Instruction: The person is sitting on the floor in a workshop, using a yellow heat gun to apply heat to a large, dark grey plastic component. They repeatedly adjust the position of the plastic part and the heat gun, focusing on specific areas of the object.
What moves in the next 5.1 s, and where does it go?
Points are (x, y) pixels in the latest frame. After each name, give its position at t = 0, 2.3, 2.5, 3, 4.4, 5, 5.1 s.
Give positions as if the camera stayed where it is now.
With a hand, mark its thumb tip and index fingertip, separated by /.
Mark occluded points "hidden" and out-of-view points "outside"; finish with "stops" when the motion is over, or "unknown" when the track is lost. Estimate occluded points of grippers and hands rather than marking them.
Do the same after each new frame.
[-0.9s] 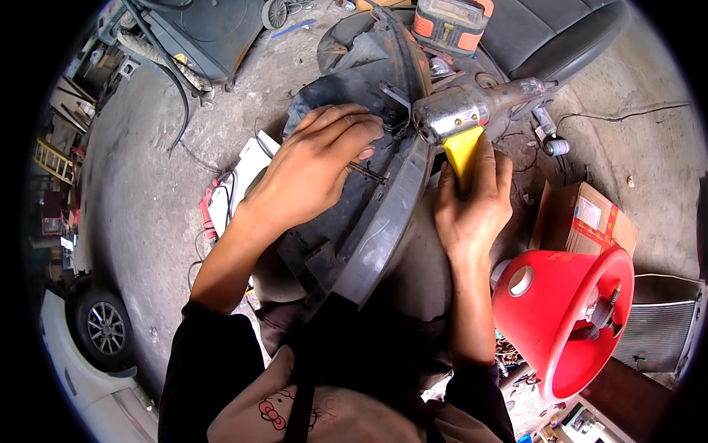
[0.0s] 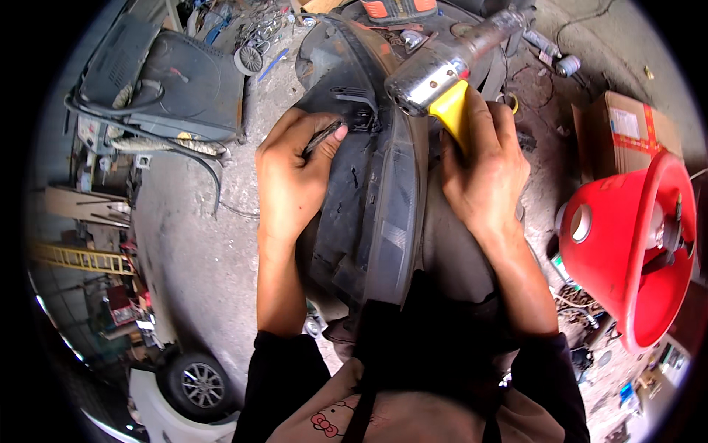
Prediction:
metal heat gun with yellow handle: (445, 78) (432, 71) (429, 65) (456, 69) (524, 80) stops
car headlight with dark grey plastic housing: (371, 166) (345, 118) (335, 109) (357, 114) hidden (392, 161) (396, 162)
thin black plastic welding strip: (321, 137) hidden hidden hidden hidden (358, 116) (362, 116)
left hand: (343, 131)/(338, 118) (356, 128)/(345, 107) (351, 123)/(340, 105) (354, 136)/(354, 111) unknown
right hand: (456, 138)/(473, 89) (416, 139)/(459, 89) (412, 143)/(450, 89) (437, 147)/(478, 93) (520, 166)/(558, 118) (528, 144)/(549, 101) (528, 143)/(548, 101)

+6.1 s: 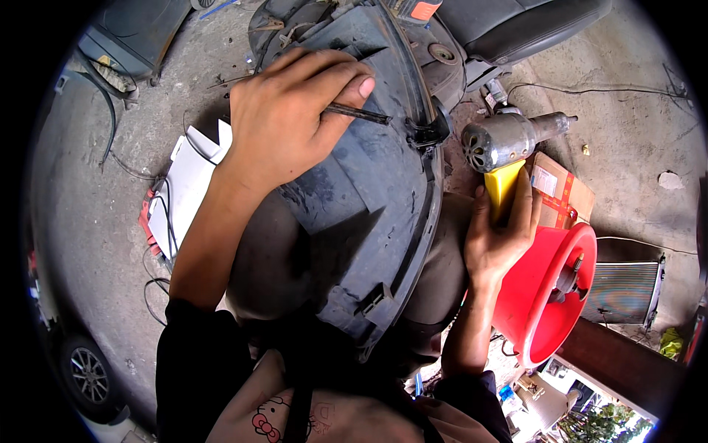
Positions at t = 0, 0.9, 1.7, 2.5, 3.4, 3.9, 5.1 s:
metal heat gun with yellow handle: (508, 145) (505, 143) (494, 133) (487, 141) (523, 166) (535, 176) (535, 221)
car headlight with dark grey plastic housing: (365, 179) (364, 180) (336, 160) (297, 160) (341, 141) (331, 117) (364, 142)
thin black plastic welding strip: (343, 110) (336, 106) (264, 134) hidden hidden hidden (331, 72)
left hand: (363, 82)/(357, 74) (356, 79)/(355, 72) (282, 107)/(292, 87) (297, 81)/(263, 80) (322, 92)/(280, 125) (291, 43)/(278, 74) (339, 35)/(379, 37)
right hand: (485, 187)/(522, 166) (485, 186)/(520, 164) (470, 183)/(508, 158) (461, 185)/(502, 160) (490, 206)/(527, 189) (504, 213)/(540, 199) (496, 260)/(535, 248)

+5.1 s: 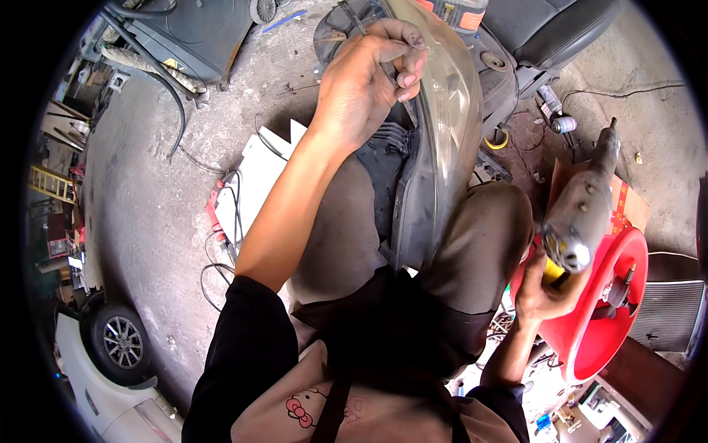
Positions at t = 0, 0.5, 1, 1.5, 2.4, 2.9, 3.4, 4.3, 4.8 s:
metal heat gun with yellow handle: (581, 213) (543, 287) (446, 296) (435, 277) (424, 274) (421, 273) stops
thin black plastic welding strip: (387, 69) (364, 72) (349, 82) (348, 101) (352, 113) (355, 95) stops
left hand: (390, 40)/(421, 40) (385, 59)/(395, 69) (378, 90)/(383, 90) (373, 109)/(376, 108) (374, 122)/(374, 124) (375, 106)/(377, 108) (377, 104)/(378, 110) stops
right hand: (544, 252)/(581, 242) (512, 309)/(540, 291) (460, 319)/(476, 302) (442, 305)/(464, 283) (437, 304)/(455, 280) stops

